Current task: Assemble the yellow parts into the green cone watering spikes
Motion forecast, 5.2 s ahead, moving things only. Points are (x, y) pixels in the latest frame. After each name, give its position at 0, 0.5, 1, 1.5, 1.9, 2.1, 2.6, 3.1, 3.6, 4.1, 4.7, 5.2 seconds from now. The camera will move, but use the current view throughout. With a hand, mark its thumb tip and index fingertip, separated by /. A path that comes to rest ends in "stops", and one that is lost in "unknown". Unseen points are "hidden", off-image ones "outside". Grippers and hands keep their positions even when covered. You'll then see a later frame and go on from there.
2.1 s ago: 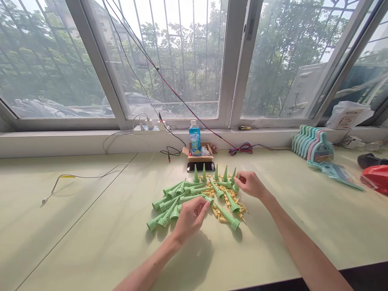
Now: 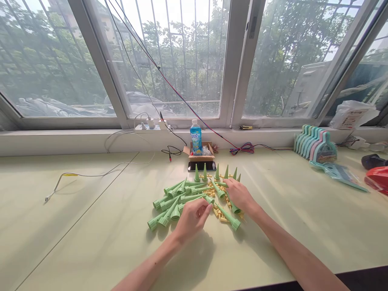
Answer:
green cone spike: (222, 184) (222, 185) (221, 184) (212, 184) (207, 194) (205, 198) (205, 201) (208, 214) (207, 211) stops
left hand: (211, 206)/(209, 215) (211, 206)/(209, 216) (211, 207)/(208, 216) (209, 201)/(209, 205) (209, 199)/(207, 200) (209, 200)/(207, 201) (208, 200)/(206, 204) (210, 207)/(202, 216) (210, 207)/(201, 215) (211, 208)/(208, 212) stops
right hand: (229, 189)/(222, 184) (228, 189)/(223, 187) (228, 183)/(224, 183) (222, 184)/(217, 186) (216, 192)/(211, 195) (214, 195)/(209, 198) (220, 186)/(216, 186) (227, 188)/(221, 186) (227, 190)/(222, 187) (228, 190)/(222, 188) (227, 190)/(224, 193) (228, 190)/(226, 194)

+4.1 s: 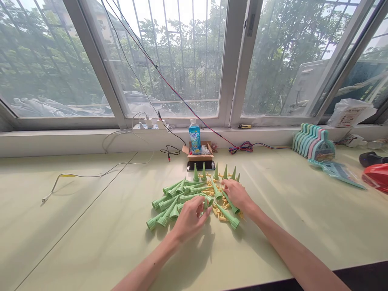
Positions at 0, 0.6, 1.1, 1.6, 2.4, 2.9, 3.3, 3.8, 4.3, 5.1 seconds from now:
green cone spike: (205, 209) (205, 208) (205, 208) (207, 212) (205, 209) (206, 210) (206, 210) (205, 208) (206, 208) (200, 201)
small yellow valve part: hidden hidden hidden (220, 178) (205, 194) (205, 194) (213, 187) (213, 186) (212, 188) (209, 192)
left hand: (210, 207)/(207, 211) (209, 208)/(206, 213) (210, 207)/(207, 211) (207, 201)/(207, 207) (203, 197)/(205, 203) (203, 197)/(205, 204) (204, 198)/(206, 203) (211, 209)/(209, 213) (210, 207)/(204, 217) (199, 190)/(202, 198)
right hand: (227, 189)/(221, 187) (226, 189)/(223, 192) (227, 189)/(225, 193) (223, 182)/(221, 186) (211, 196)/(208, 198) (210, 198)/(203, 196) (214, 191)/(213, 190) (215, 187)/(215, 188) (215, 188)/(215, 189) (213, 193)/(210, 197)

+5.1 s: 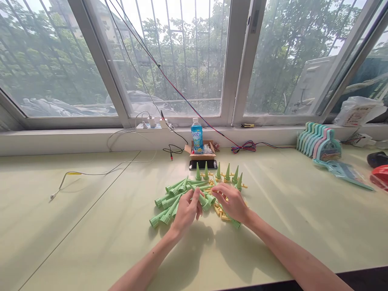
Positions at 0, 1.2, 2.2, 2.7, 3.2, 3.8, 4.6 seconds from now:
green cone spike: (202, 200) (203, 200) (206, 202) (208, 197) (208, 197) (211, 205) (210, 203)
small yellow valve part: (211, 191) (208, 198) (209, 197) hidden hidden hidden hidden
left hand: (201, 189)/(205, 196) (203, 191)/(203, 201) (205, 196)/(210, 201) (206, 194)/(209, 192) (207, 194)/(210, 193) (211, 201)/(207, 193) (210, 202)/(208, 196)
right hand: (215, 192)/(212, 195) (211, 198)/(209, 203) (212, 196)/(214, 204) (218, 192)/(216, 198) stops

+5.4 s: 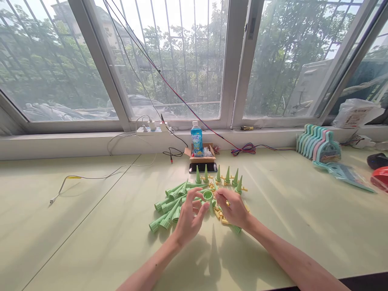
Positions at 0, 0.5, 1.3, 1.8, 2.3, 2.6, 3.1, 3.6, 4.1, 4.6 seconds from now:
green cone spike: (208, 197) (209, 200) (210, 204) (208, 199) (209, 200) (208, 203) (211, 198) (213, 206) (213, 208) (209, 201)
left hand: (207, 202)/(203, 193) (203, 195)/(208, 224) (205, 197)/(215, 221) (212, 205)/(210, 209) (213, 210)/(210, 208) (210, 206)/(214, 202) (207, 198)/(207, 210) (211, 203)/(209, 217) (213, 208)/(207, 210) (213, 207)/(210, 205)

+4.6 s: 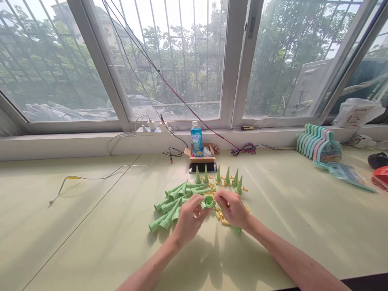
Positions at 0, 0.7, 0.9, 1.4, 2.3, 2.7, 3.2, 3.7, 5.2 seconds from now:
left hand: (212, 207)/(210, 205) (204, 196)/(217, 220) (206, 198)/(218, 219) (207, 201)/(216, 218) (214, 213)/(210, 208) (213, 209)/(211, 202) (205, 197)/(209, 220) (207, 200)/(210, 216) (212, 207)/(209, 203)

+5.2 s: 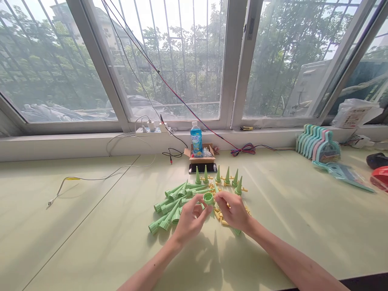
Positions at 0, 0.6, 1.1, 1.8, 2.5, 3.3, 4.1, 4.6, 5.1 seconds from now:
green cone spike: (208, 200) (205, 206) (206, 207) (206, 207) (206, 198) (206, 202) (209, 201) (208, 205) (209, 206)
left hand: (212, 208)/(209, 204) (202, 196)/(212, 224) (204, 196)/(214, 221) (204, 198)/(215, 219) (211, 206)/(209, 212) (213, 210)/(214, 208) (201, 196)/(204, 196) (208, 199)/(209, 198) (209, 203)/(207, 196)

